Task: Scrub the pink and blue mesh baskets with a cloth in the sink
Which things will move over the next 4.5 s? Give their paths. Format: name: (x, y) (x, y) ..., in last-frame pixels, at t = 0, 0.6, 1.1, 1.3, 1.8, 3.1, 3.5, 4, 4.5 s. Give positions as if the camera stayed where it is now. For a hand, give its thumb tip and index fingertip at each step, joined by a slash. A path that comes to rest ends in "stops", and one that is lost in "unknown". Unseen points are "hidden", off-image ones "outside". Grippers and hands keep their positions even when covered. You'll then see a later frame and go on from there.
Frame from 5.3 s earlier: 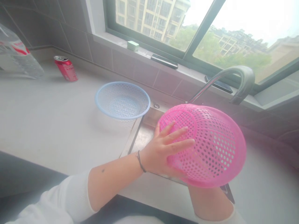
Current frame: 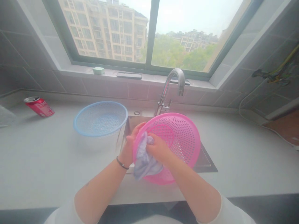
pink mesh basket: (168, 146) (164, 138) (160, 132) (159, 130) (152, 121) (155, 124) (162, 123) (160, 127) (155, 129)
lavender cloth: (145, 159) (145, 159) (139, 162) (139, 155) (158, 144) (159, 148) (155, 149) (163, 146) (160, 149)
right hand: (142, 144)/(140, 140) (141, 152)/(143, 145) (139, 159)/(143, 150) (140, 161)/(142, 154) (151, 156)/(150, 157) (153, 154)/(152, 158) (149, 158)/(147, 157) (157, 153)/(156, 158) (153, 156)/(152, 159)

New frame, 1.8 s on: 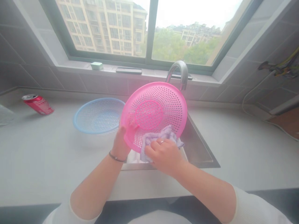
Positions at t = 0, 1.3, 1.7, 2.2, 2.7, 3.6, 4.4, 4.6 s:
pink mesh basket: (154, 117) (157, 121) (164, 120) (162, 123) (157, 126) (161, 124) (160, 119) (159, 120)
lavender cloth: (160, 141) (161, 144) (157, 145) (165, 142) (162, 145) (163, 143) (161, 141) (155, 144)
left hand: (130, 125)/(132, 112) (135, 131)/(133, 113) (148, 145)/(140, 116) (136, 136)/(134, 110) (138, 135)/(134, 114) (138, 138)/(134, 111) (145, 146)/(135, 114) (146, 143)/(137, 117)
right hand: (153, 152)/(152, 153) (155, 150)/(154, 155) (151, 155)/(149, 154) (159, 150)/(158, 154) (155, 153)/(154, 156) (158, 149)/(158, 154) (158, 149)/(157, 153) (153, 152)/(151, 156)

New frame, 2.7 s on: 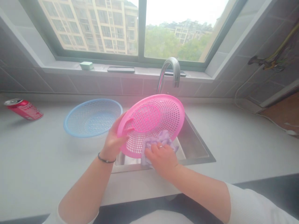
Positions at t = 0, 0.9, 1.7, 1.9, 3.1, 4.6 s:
pink mesh basket: (151, 124) (155, 123) (155, 117) (153, 119) (156, 122) (155, 134)
lavender cloth: (158, 144) (159, 142) (157, 140) (150, 143) (160, 139) hidden
left hand: (132, 136)/(127, 114) (132, 139)/(126, 111) (139, 147)/(127, 114) (141, 143)/(130, 117) (133, 134)/(127, 115) (136, 129)/(139, 124)
right hand: (152, 152)/(151, 155) (154, 148)/(154, 153) (154, 148)/(153, 152) (149, 152)/(148, 155) (156, 145)/(154, 150) unknown

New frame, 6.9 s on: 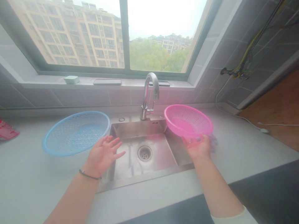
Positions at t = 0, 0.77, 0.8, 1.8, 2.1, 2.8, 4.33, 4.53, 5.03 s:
pink mesh basket: (188, 123) (188, 122) (188, 122) (112, 123) (88, 124) stops
blue mesh basket: (77, 134) (79, 131) (79, 131) (48, 138) (83, 135) hidden hidden (146, 136) (144, 137)
lavender cloth: (213, 142) (213, 142) (213, 142) (213, 142) (213, 142) (199, 137) (124, 148) (131, 155) (135, 155)
left hand: (110, 136)/(113, 137) (86, 147)/(86, 149) (85, 148)/(84, 149) (50, 182)/(51, 174) (71, 175)/(76, 167) unknown
right hand: (199, 133)/(198, 132) (194, 129)/(193, 128) (194, 129)/(193, 128) unknown

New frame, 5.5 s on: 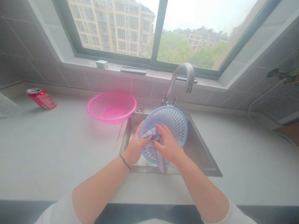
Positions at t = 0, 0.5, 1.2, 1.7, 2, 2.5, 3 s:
blue mesh basket: (164, 134) (164, 134) (163, 127) (171, 135) (159, 119) (165, 127) (154, 118)
lavender cloth: (155, 147) (167, 137) (145, 139) (153, 153) (140, 138) (149, 149) hidden
left hand: (152, 135)/(146, 122) (153, 146)/(147, 122) (134, 126)/(150, 124) (147, 136)/(151, 127) (135, 128)/(142, 121) (142, 134)/(143, 122) (135, 125)/(145, 124)
right hand: (155, 141)/(155, 126) (167, 130)/(167, 125) (143, 133)/(139, 132) (151, 136)/(151, 136) (140, 130)/(140, 130) (144, 130)/(144, 130) unknown

